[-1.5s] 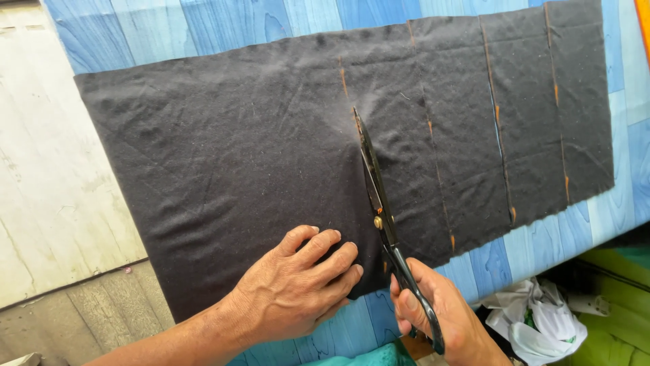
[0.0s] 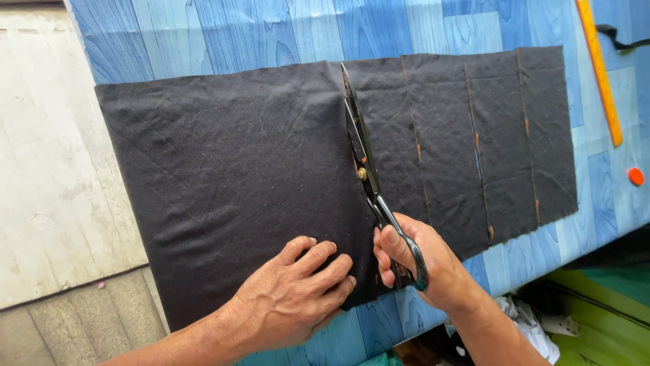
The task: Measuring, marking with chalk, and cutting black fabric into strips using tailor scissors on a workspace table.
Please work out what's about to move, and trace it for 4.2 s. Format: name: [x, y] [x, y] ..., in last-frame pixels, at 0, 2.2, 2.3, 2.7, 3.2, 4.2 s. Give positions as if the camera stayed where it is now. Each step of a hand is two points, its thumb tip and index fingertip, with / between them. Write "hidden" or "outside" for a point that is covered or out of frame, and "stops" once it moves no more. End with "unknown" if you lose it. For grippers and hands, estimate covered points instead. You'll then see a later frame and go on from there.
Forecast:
black tailor scissors: [366, 175] outside stops
large black fabric piece: [234, 183] hidden outside stops
black fabric strip: [548, 132] [548, 132] [548, 132] [549, 142] [608, 126] [543, 155]
right hand: [382, 230]/[375, 248] outside outside [590, 216]/[600, 209] outside [547, 229]/[550, 222]

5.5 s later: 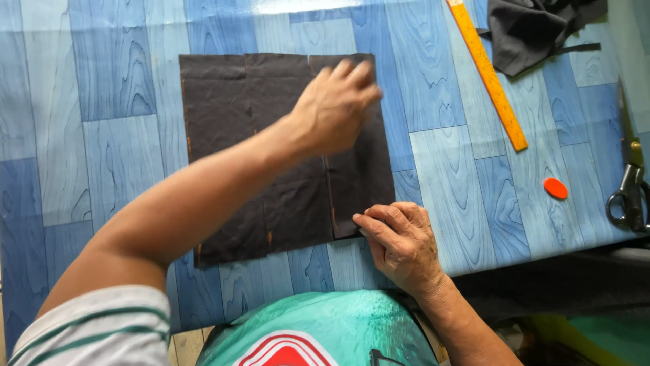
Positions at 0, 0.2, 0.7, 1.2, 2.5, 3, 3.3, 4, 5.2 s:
black fabric strip: [295, 188] [295, 188] [295, 188] [295, 188] [359, 150] [362, 149] [361, 148] [365, 159] [371, 180]
left hand: [361, 111]/[375, 94] [366, 130]/[378, 101] [355, 173]/[365, 132] [289, 58]/[293, 39] [354, 62]/[373, 47] [353, 58]/[379, 41] [350, 63]/[372, 45] [375, 121]/[377, 97] [378, 162]/[395, 124]
right hand: [366, 220]/[355, 218] [362, 229]/[356, 219] [355, 254]/[361, 210] [332, 253]/[331, 241] [379, 221]/[370, 224] [380, 220]/[371, 223] [381, 222]/[370, 224] [388, 222]/[373, 229] [394, 238]/[389, 228]

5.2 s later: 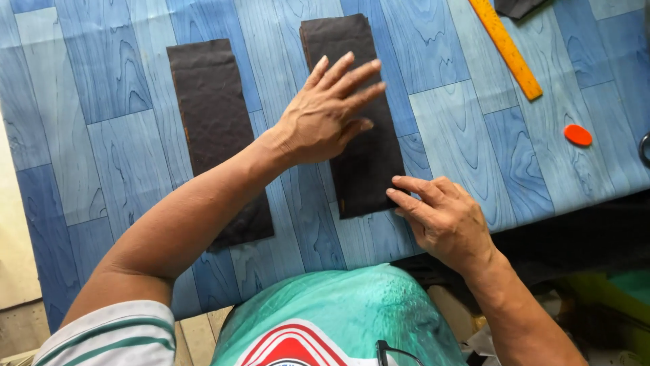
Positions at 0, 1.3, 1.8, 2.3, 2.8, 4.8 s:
black fabric strip: [361, 142] [339, 128] [339, 128] [339, 128] [339, 128] hidden
black fabric strip: [216, 132] [220, 148] [331, 101] [289, 159] [299, 174] [326, 92]
left hand: [374, 128]/[386, 85] [221, 55]/[215, 51] outside [238, 96]/[234, 79] [259, 111]/[253, 87] outside
right hand: [396, 203]/[390, 192] [222, 232]/[230, 233] [351, 209]/[350, 210] [364, 217]/[363, 221] [369, 236]/[361, 239] [339, 171]/[360, 172]

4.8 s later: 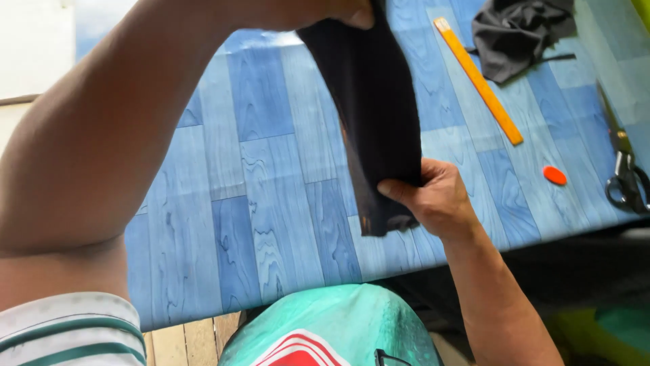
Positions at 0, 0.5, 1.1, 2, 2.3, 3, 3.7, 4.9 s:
black fabric strip: [378, 117] [382, 156] [380, 153] [233, 151] [216, 117] [216, 117] [216, 117] [264, 171]
left hand: [361, 15]/[350, 15] [363, 79]/[390, 60] [371, 85]/[388, 74] [214, 86]/[219, 93] [350, 85]/[347, 86] [375, 88]/[373, 85] [369, 94]/[378, 90] [208, 131]/[217, 131]
right hand: [369, 186]/[387, 188] [401, 208]/[395, 208] [410, 198]/[404, 197] [411, 198]/[410, 193] [414, 204]/[414, 198] [413, 202]/[412, 196] [422, 203]/[431, 187] [328, 199]/[325, 199]

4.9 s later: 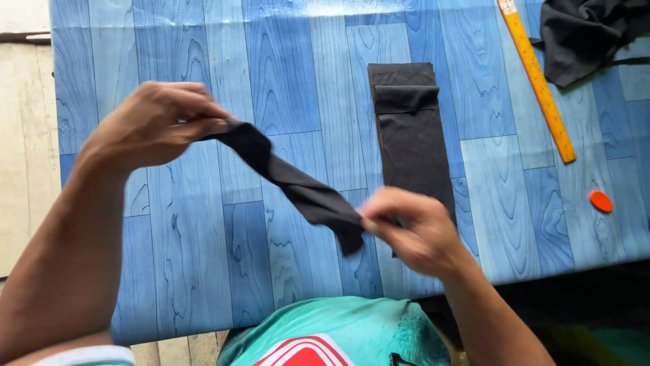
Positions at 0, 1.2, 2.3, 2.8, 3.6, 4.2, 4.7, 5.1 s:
black fabric strip: [289, 181] [420, 177] [425, 200] [416, 170] [415, 174] [414, 168] [416, 169] [415, 163]
left hand: [223, 125]/[233, 123] [433, 73]/[421, 74] [425, 93]/[392, 102] [423, 79]/[401, 84] [431, 69]/[392, 78] [414, 78]/[408, 74] [417, 64]/[425, 54] [373, 73]/[371, 77]
right hand: [364, 224]/[361, 224] [430, 241]/[432, 249] [448, 251]/[447, 252] [443, 236]/[444, 223] [446, 240]/[441, 232] [453, 230]/[449, 225] stops

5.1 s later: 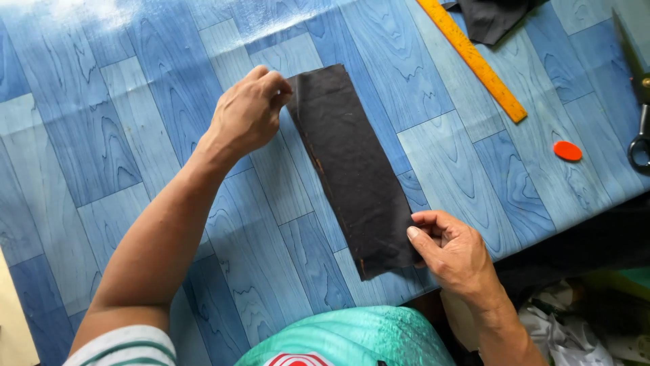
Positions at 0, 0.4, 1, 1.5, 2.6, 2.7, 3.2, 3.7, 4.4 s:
black fabric strip: [353, 171] [359, 171] [355, 168] [359, 166] [295, 175] [277, 184] [289, 195] [271, 205] [271, 205]
left hand: [284, 93]/[286, 96] [314, 90]/[304, 92] [301, 124]/[324, 129] [300, 115]/[304, 113] [314, 189]/[292, 137] [293, 199]/[262, 148] [307, 213]/[299, 148] [307, 196]/[303, 151] [441, 82]/[463, 71]
right hand: [411, 232]/[408, 223] [405, 234]/[409, 217] [410, 243]/[420, 213] [374, 268]/[372, 261] [456, 231]/[456, 219] [494, 200]/[494, 193] [523, 152]/[519, 150] outside [541, 102]/[555, 79]

